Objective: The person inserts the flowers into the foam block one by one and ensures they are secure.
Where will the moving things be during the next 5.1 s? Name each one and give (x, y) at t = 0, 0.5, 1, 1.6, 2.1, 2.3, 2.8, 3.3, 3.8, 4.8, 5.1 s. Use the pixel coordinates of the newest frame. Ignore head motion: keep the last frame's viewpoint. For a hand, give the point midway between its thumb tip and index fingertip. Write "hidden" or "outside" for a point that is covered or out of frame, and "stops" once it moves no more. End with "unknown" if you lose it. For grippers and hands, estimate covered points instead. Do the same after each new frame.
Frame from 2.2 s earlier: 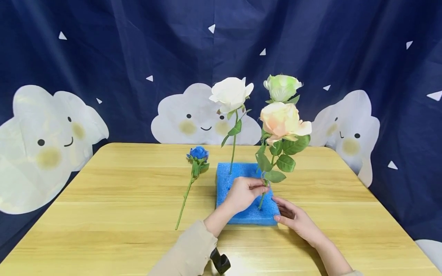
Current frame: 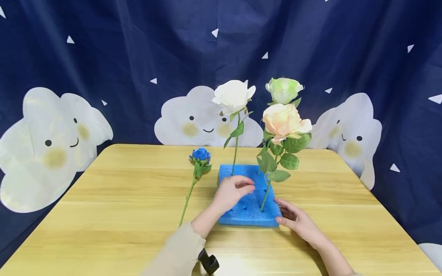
blue rose with leafy stem: (198, 172) (198, 172) (198, 172) (198, 172) (201, 173) (201, 173) (197, 167) (187, 154) (186, 146) (207, 140) (223, 142)
left hand: (254, 187) (212, 173) (190, 177) (190, 186) (193, 191) (192, 192) (193, 191) (193, 181) (195, 174) (216, 172) (228, 174)

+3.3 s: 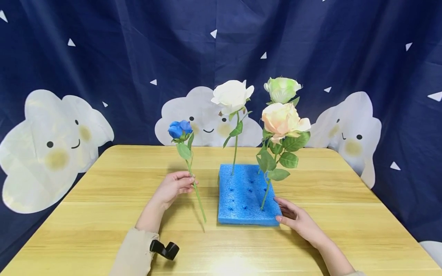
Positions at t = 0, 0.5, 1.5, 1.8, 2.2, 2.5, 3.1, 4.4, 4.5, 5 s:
blue rose with leafy stem: (185, 153) (184, 145) (204, 139) (220, 141) (232, 145) (231, 145) (232, 145) (234, 148) (239, 152) (239, 154)
left hand: (193, 181) (195, 173) (215, 172) (227, 174) (235, 174) (234, 174) (234, 173) (235, 176) (236, 178) (236, 182)

